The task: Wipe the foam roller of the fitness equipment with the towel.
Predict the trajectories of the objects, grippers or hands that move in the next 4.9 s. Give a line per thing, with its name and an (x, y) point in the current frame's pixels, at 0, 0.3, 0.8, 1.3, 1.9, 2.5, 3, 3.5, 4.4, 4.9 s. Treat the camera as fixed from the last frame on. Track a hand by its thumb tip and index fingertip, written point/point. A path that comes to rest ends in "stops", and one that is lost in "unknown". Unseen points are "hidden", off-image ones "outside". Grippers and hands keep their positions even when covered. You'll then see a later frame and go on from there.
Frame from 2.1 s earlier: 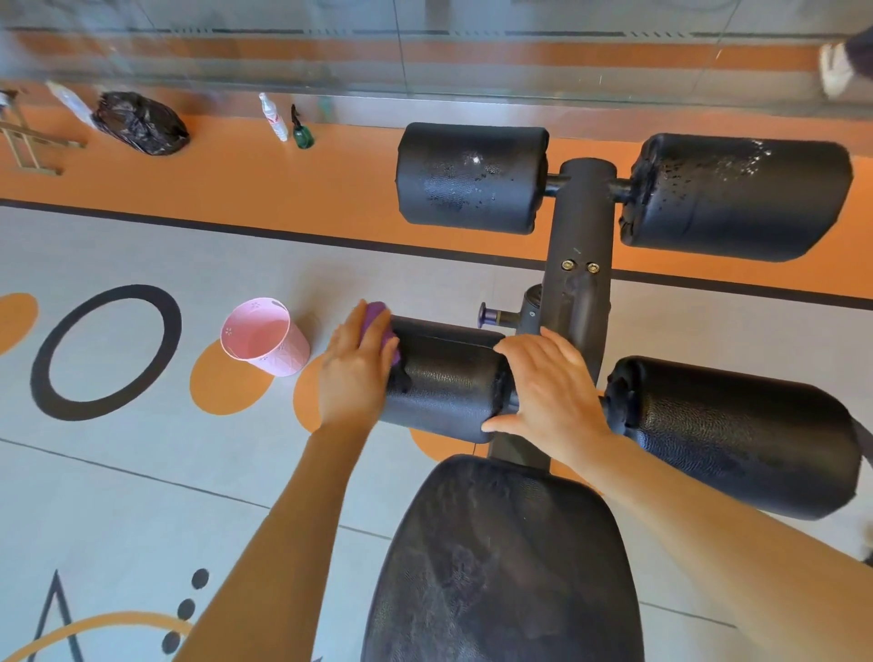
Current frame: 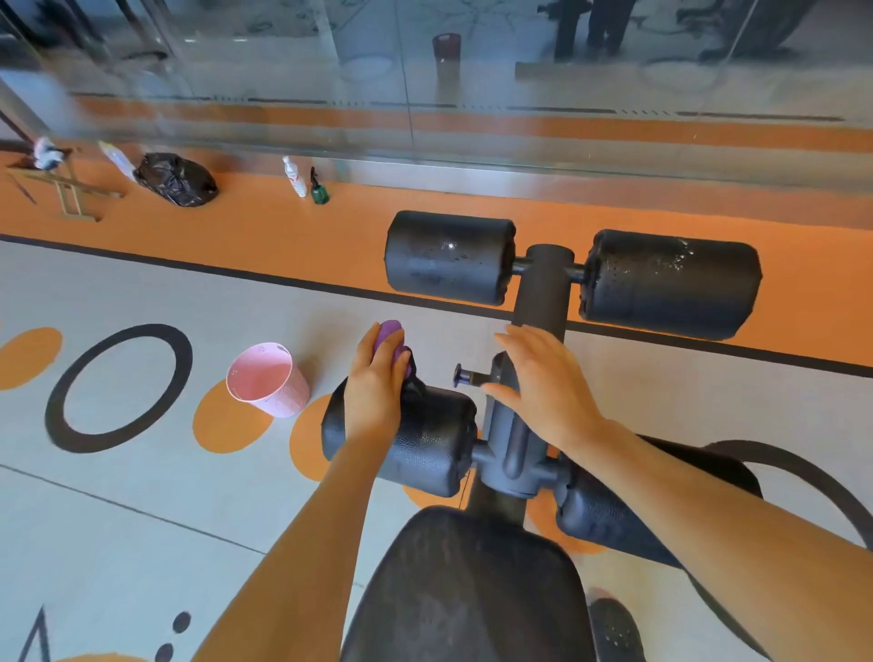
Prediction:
purple and black folded towel: (393, 345) (415, 273) (474, 228) (419, 216) (421, 219) (421, 224) (415, 224) (396, 218) (484, 209) (517, 209)
left hand: (403, 352)/(398, 329) (421, 275)/(419, 254) (482, 225)/(475, 224) (427, 214)/(421, 214) (431, 223)/(425, 217) (434, 229)/(425, 222) (429, 229)/(421, 223) (406, 221)/(398, 214) (488, 211)/(483, 216) (520, 212)/(520, 210)
right hand: (483, 381)/(497, 332) (499, 299)/(515, 250) (477, 271)/(486, 226) (484, 273)/(487, 208) (484, 274)/(487, 210) (486, 269)/(487, 211) (489, 263)/(488, 212) (482, 282)/(497, 207) (485, 268)/(512, 214) (564, 262)/(591, 196)

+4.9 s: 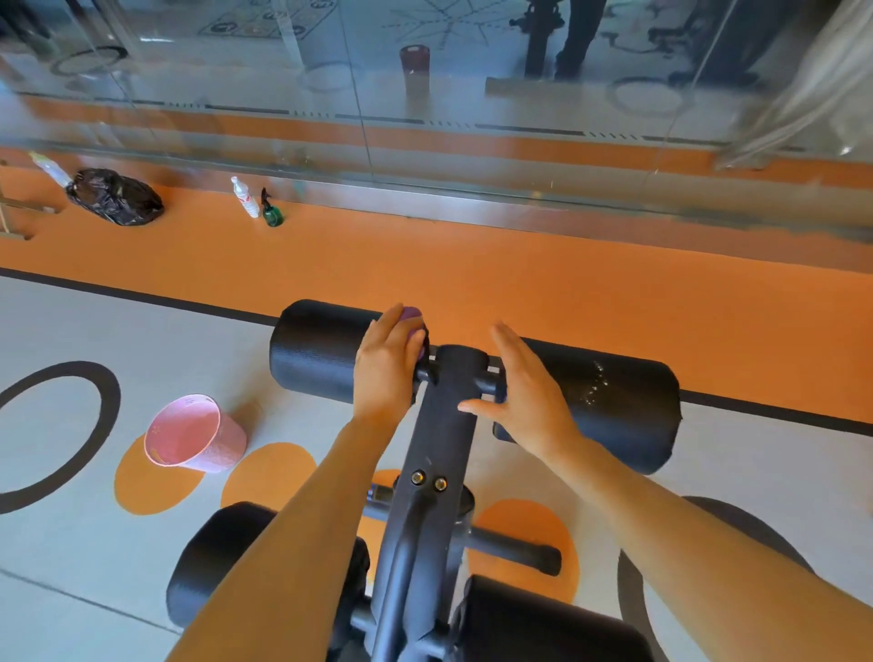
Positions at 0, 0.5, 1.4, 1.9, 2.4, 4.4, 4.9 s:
purple and black folded towel: (412, 325) (559, 344) (602, 360) (577, 362) (550, 368) (579, 396) (549, 398)
left hand: (412, 332)/(417, 323) (561, 351)/(557, 341) (613, 375)/(598, 361) (579, 367)/(573, 339) (529, 375)/(521, 359) (524, 426)/(523, 337) (532, 437)/(507, 354)
right hand: (458, 401)/(492, 318) (600, 451)/(632, 373) (630, 446)/(648, 355) (618, 444)/(644, 359) (545, 384)/(557, 339) (582, 391)/(588, 358) (542, 400)/(560, 361)

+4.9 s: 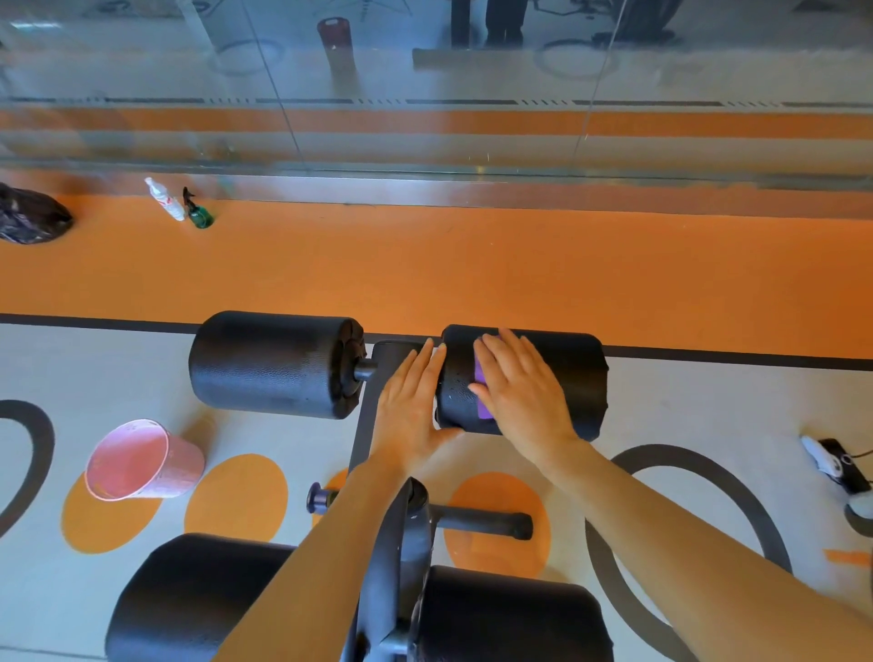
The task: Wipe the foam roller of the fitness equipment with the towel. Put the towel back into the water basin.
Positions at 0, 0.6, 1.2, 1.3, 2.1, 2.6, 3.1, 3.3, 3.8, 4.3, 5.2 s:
purple and black folded towel: (483, 382) (478, 392) (608, 369) (615, 356) (633, 242) (492, 156) (338, 136) (281, 128) (163, 155) (37, 192) outside
left hand: (469, 423)/(437, 344) (460, 426)/(443, 342) (468, 370)/(445, 328) (479, 362)/(457, 323) (558, 244)/(530, 227) (437, 177)/(414, 171) (310, 173)/(283, 173) (266, 180)/(242, 182) (167, 205)/(136, 211) (44, 239)/(13, 253) (18, 366)/outside
right hand: (476, 385)/(490, 344) (470, 379)/(485, 345) (600, 370)/(610, 339) (605, 357)/(614, 325) (625, 245)/(622, 220) (487, 161)/(478, 140) (342, 144)/(322, 125) (287, 135)/(264, 120) (170, 160)/(139, 152) (43, 195)/(15, 195) outside

